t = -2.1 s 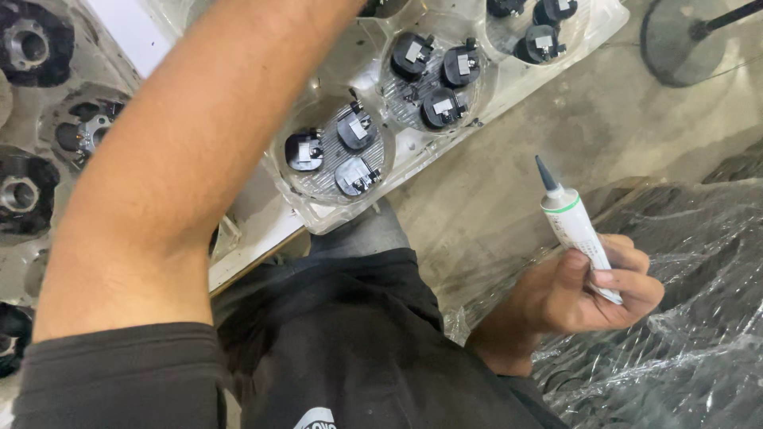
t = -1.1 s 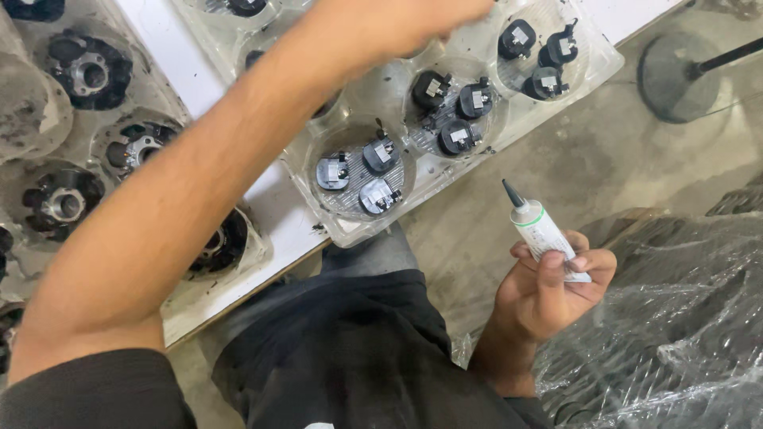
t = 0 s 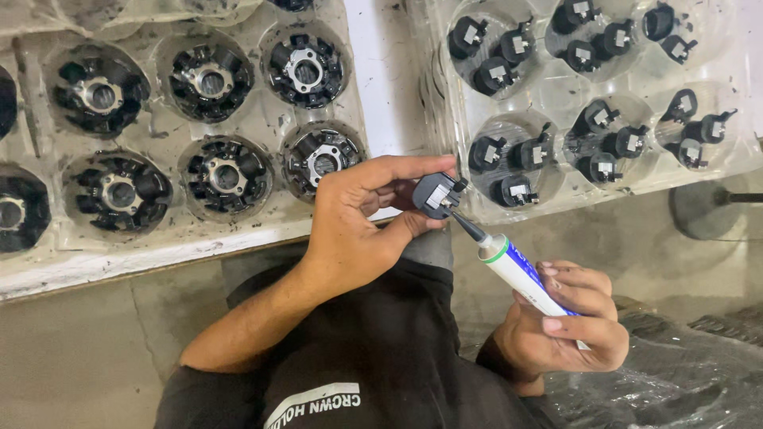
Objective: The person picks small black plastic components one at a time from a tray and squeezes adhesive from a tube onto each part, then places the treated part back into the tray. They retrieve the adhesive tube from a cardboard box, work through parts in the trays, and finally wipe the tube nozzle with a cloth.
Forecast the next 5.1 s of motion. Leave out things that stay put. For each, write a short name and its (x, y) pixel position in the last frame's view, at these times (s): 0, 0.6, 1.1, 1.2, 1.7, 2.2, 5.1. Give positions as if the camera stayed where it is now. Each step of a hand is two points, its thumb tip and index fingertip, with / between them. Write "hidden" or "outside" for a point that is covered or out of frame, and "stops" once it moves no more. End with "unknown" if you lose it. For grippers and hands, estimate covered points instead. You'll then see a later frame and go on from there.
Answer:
white and blue adhesive tube: (520, 276) (521, 270) (520, 269) (521, 270) (531, 263) (522, 260) (597, 279)
small black plastic component: (436, 195) (439, 195) (437, 192) (438, 191) (442, 198) (451, 208) hidden
left hand: (434, 218)/(447, 162) (432, 219)/(449, 159) (435, 219)/(447, 155) (435, 218)/(446, 154) (445, 222)/(453, 170) (441, 228)/(455, 186) unknown
right hand: (515, 284)/(555, 314) (501, 319)/(554, 314) (507, 312)/(561, 315) (496, 314)/(549, 317) (536, 268)/(565, 311) (523, 266)/(557, 306) (595, 297)/(615, 320)

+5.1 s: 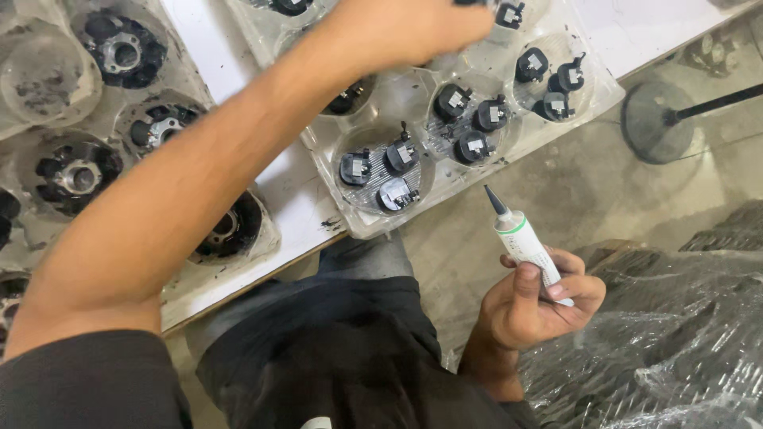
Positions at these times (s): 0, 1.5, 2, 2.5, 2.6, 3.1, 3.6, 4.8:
white and blue adhesive tube: (528, 248) (446, 269) (447, 268) (464, 260) (459, 262) (448, 263) (443, 268) (519, 268)
small black plastic component: hidden (328, 234) (326, 229) (347, 236) (351, 239) (348, 242) (338, 245) hidden
right hand: (529, 267)/(558, 282) (462, 262)/(492, 298) (457, 257)/(491, 299) (473, 263)/(507, 294) (470, 282)/(502, 302) (459, 259)/(485, 300) (446, 274)/(486, 310) (519, 277)/(550, 312)

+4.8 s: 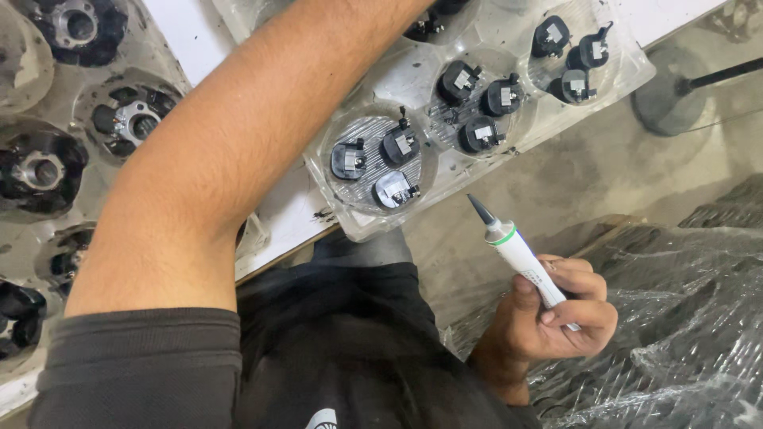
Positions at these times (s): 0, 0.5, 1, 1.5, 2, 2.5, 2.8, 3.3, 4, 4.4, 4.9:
white and blue adhesive tube: (523, 262) (511, 250) (529, 257) (449, 251) (432, 259) (428, 257) (427, 259) (435, 252) (426, 251) (420, 258) (413, 254)
small black plastic component: hidden hidden hidden (249, 237) (276, 240) (271, 242) (276, 240) (291, 245) (305, 245) (298, 253) (268, 226)
right hand: (523, 273)/(553, 308) (512, 265)/(544, 296) (526, 279)/(551, 291) (449, 271)/(495, 281) (440, 250)/(486, 284) (434, 247)/(473, 292) (445, 257)/(474, 296) (436, 263)/(479, 296) (450, 258)/(475, 287) (426, 253)/(463, 293) (405, 267)/(471, 285)

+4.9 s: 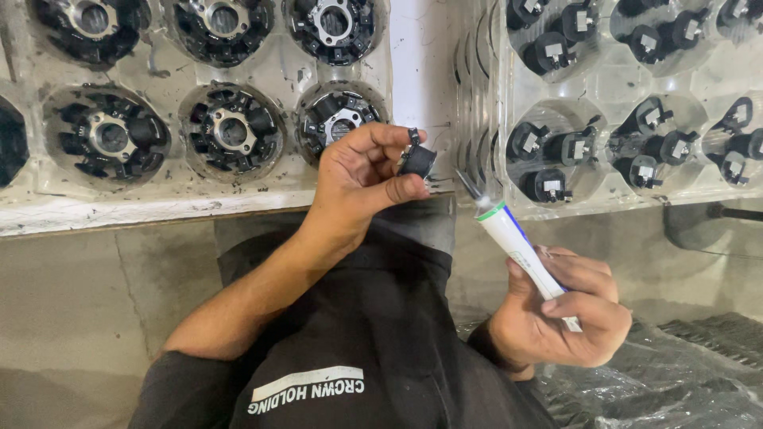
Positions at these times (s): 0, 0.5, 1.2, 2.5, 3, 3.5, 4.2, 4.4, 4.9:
white and blue adhesive tube: (519, 247) (500, 260) (485, 254) (560, 281) (553, 264) (544, 251) (536, 250) (528, 252) (522, 267)
small black plastic component: (416, 161) (425, 172) (419, 173) hidden (751, 50) stops
small black plastic component: hidden hidden hidden hidden hidden hidden (504, 38) (422, 136) (431, 180)
left hand: (420, 184)/(417, 142) (449, 186)/(410, 152) (436, 185)/(403, 154) unknown
right hand: (510, 254)/(559, 297) (495, 270)/(534, 308) (495, 265)/(510, 306) (557, 291)/(571, 328) (554, 277)/(566, 309) (544, 266)/(565, 293) (532, 262)/(562, 286) (525, 263)/(560, 287) (519, 269)/(559, 303)

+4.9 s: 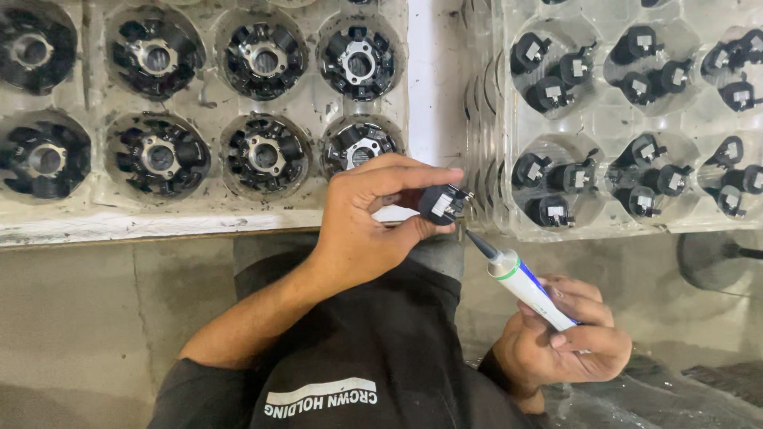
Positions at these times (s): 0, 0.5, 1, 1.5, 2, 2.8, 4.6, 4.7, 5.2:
white and blue adhesive tube: (531, 292) (514, 278) (509, 278) (508, 277) (524, 278) (516, 273) (572, 283) (569, 282) (545, 270)
small black plastic component: hidden hidden hidden hidden hidden hidden hidden (515, 14) (442, 186)
left hand: (438, 221)/(450, 176) (436, 223)/(449, 172) (437, 225)/(445, 172) (434, 222)/(440, 169) (441, 231)/(455, 188) (432, 227)/(461, 202) unknown
right hand: (527, 294)/(567, 329) (508, 276)/(546, 317) (519, 280)/(544, 325) (514, 275)/(538, 325) (524, 277)/(553, 322) (515, 270)/(541, 323) (570, 295)/(586, 329) (570, 297)/(588, 323) (534, 290)/(571, 310)

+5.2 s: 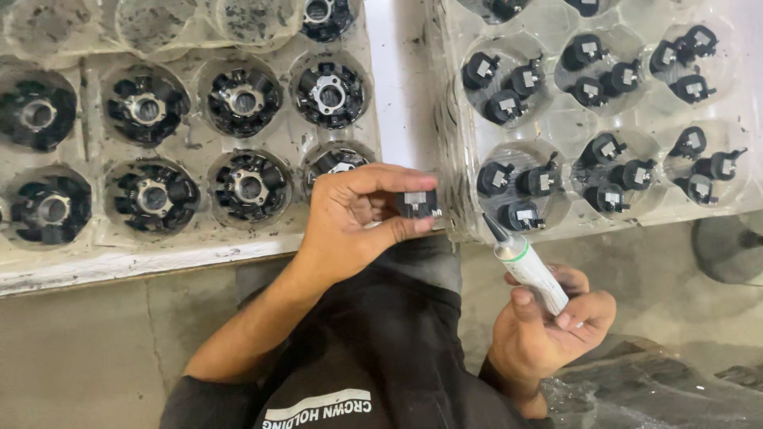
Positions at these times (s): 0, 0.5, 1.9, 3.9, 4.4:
white and blue adhesive tube: (533, 274) (516, 295) (507, 287) (565, 295) (544, 282)
small black plastic component: (416, 201) (428, 208) (427, 212) hidden hidden
right hand: (523, 295)/(564, 313) (520, 303)/(554, 334) (522, 284)/(541, 332) (560, 304)/(594, 348) (541, 290)/(567, 331)

